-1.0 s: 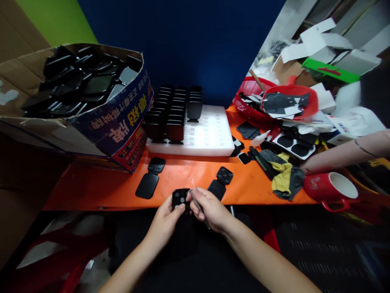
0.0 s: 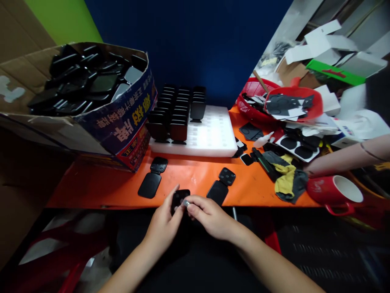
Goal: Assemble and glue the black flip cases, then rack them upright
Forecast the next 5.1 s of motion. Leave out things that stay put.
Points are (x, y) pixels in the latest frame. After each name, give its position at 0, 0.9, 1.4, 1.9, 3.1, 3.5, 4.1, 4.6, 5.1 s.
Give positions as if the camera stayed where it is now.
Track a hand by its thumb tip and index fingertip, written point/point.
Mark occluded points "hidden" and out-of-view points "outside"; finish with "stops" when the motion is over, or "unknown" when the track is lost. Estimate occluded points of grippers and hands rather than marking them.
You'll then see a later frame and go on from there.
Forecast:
black flip case: (180, 203) (179, 190) (179, 190) (179, 190) (193, 209) (176, 201) (189, 205) (188, 205) (192, 202)
silver metal rod: (188, 204) (194, 200) (196, 197) (202, 202) hidden (191, 199) (194, 199) (196, 195) (199, 203)
left hand: (181, 203)/(179, 186) (185, 201)/(187, 201) (92, 270)/(88, 279) unknown
right hand: (189, 205)/(182, 210) (193, 203)/(186, 201) (197, 200)/(192, 198) (197, 203)/(196, 207) (180, 232)/(178, 229) (193, 199)/(186, 208) (194, 201)/(192, 206) (197, 191)/(193, 203) (196, 199)/(191, 205)

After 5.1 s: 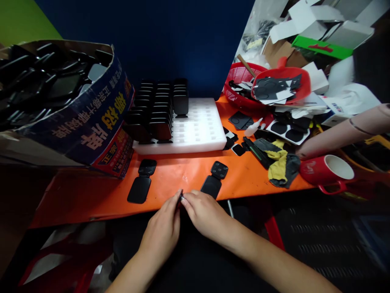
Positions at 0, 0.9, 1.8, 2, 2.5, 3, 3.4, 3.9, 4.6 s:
black flip case: (180, 204) (170, 206) (166, 205) (163, 202) (169, 217) (176, 184) stops
black flip case: (214, 180) (214, 180) (214, 180) (214, 180) (214, 180) (214, 180) (214, 180) (194, 197) (194, 199)
silver metal rod: (187, 204) (194, 218) (191, 221) (190, 225) (195, 230) (211, 223) (222, 225) (211, 219) (198, 197)
left hand: (179, 212)/(181, 192) (170, 201)/(174, 195) (166, 201)/(167, 193) (162, 197)/(162, 191) (172, 219)/(176, 206) (175, 164)/(174, 158) (204, 201)/(209, 188) (199, 193)/(202, 189) (189, 218)/(195, 188)
right hand: (184, 201)/(181, 207) (181, 198)/(179, 210) (184, 194)/(178, 207) (180, 200)/(174, 211) (182, 201)/(182, 209) (198, 200)/(196, 212) (213, 197)/(212, 207) (206, 216)/(209, 228) (197, 201)/(198, 202)

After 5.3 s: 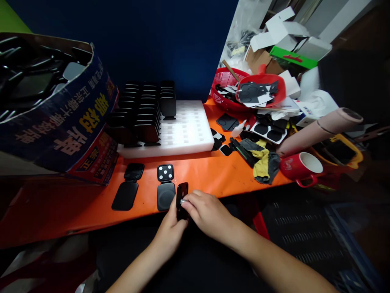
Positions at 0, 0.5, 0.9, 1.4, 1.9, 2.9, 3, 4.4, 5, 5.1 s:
black flip case: (182, 202) (181, 201) (182, 205) (189, 209) (179, 202) (170, 204) (175, 212) (181, 181) stops
black flip case: (128, 186) (128, 186) (128, 186) (128, 186) (128, 186) (128, 186) (128, 186) (131, 182) (152, 187) (155, 186)
silver metal rod: (184, 203) (185, 209) (189, 210) (194, 212) (200, 213) (194, 225) (197, 227) (196, 179) (196, 198) (196, 198)
left hand: (185, 218)/(183, 189) (185, 214)/(184, 191) (187, 209)/(182, 190) (186, 224)/(193, 200) (181, 205)/(184, 196) (172, 206)/(173, 204) (176, 215)/(180, 205) (135, 188)/(122, 175) (156, 182)/(158, 181) (159, 181)/(160, 181)
right hand: (185, 203)/(184, 208) (179, 210)/(184, 215) (191, 192)/(189, 203) (191, 203)/(198, 214) (189, 195)/(187, 207) (182, 208)/(178, 219) (184, 210)/(183, 218) (189, 177)/(195, 184) (186, 210)/(187, 179) (186, 208)/(188, 178)

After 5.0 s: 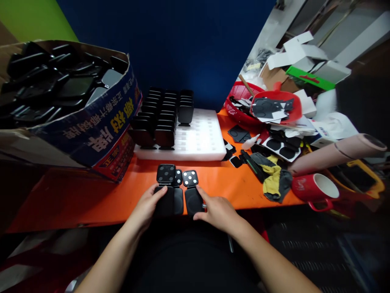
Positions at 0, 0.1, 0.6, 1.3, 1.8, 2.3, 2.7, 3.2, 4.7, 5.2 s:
black flip case: (165, 190) (167, 190) (165, 191) (191, 203) (187, 207) (190, 206) (190, 207) (190, 209) (198, 218) (188, 209)
silver metal rod: (205, 208) (204, 207) (211, 198) (202, 202) (194, 205) (193, 208) (195, 208) (195, 213) (210, 211) (208, 216)
left hand: (169, 186)/(169, 184) (172, 185)/(172, 185) (170, 193)/(171, 183) (191, 214)/(190, 190) (195, 220)/(194, 199) (191, 221)/(188, 190) (192, 221)/(189, 190) (192, 217)/(189, 189) (194, 232)/(200, 203) (188, 208)/(189, 199)
right hand: (194, 218)/(197, 187) (194, 216)/(198, 186) (204, 199)/(204, 191) (195, 202)/(195, 202) (194, 207)/(190, 211) (193, 211)/(194, 217) (195, 211)/(195, 215) (194, 215)/(195, 217) (204, 210)/(207, 219) (201, 200)/(196, 212)

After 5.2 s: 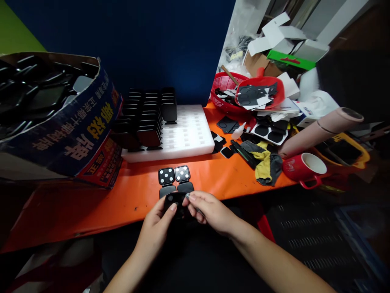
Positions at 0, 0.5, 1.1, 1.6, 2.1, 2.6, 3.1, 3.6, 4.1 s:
black flip case: (177, 204) (177, 217) (166, 221) (162, 223) (151, 208) (151, 193) stops
silver metal rod: (196, 208) (192, 218) (186, 232) (184, 233) (184, 222) (213, 183) (212, 170) (207, 171) (202, 171)
left hand: (177, 203)/(179, 195) (172, 223)/(181, 207) (160, 230)/(168, 213) (161, 231)/(167, 214) (147, 209)/(148, 197) (146, 176)/(145, 168) (144, 180)/(147, 169) outside outside
right hand: (187, 194)/(184, 206) (179, 207)/(186, 222) (172, 208)/(172, 223) (173, 214)/(173, 224) (178, 199)/(177, 211) (210, 167)/(208, 173) (210, 160)/(207, 166) (200, 164)/(199, 168) (192, 170)/(192, 172)

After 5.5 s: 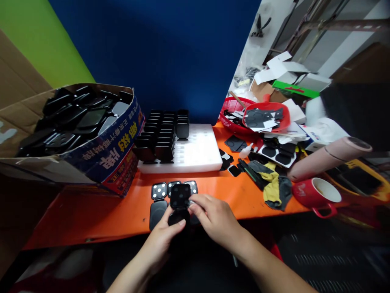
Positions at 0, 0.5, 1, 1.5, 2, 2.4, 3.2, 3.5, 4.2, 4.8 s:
black flip case: (179, 207) (187, 216) (186, 208) (190, 214) (188, 213) (191, 225) (176, 223) (184, 237) (170, 218) (192, 239)
silver metal rod: (192, 203) (192, 206) (192, 209) (196, 215) (195, 206) (201, 218) (190, 218) (191, 223) (195, 236) (214, 257)
left hand: (186, 219)/(185, 202) (187, 229)/(187, 200) (192, 224)/(188, 199) (191, 228)/(191, 201) (192, 219)/(189, 200) (187, 237)/(194, 211) (180, 227)/(182, 211) (180, 245)/(190, 222) (175, 219)/(174, 209) (186, 249)/(199, 233)
right hand: (195, 204)/(190, 202) (186, 215)/(192, 210) (193, 209)/(190, 213) (190, 217)/(192, 219) (197, 202)/(194, 212) (194, 217)/(198, 226) (190, 216)/(189, 226) (189, 223)/(195, 241) (184, 220)/(183, 233) (197, 218)/(200, 232)

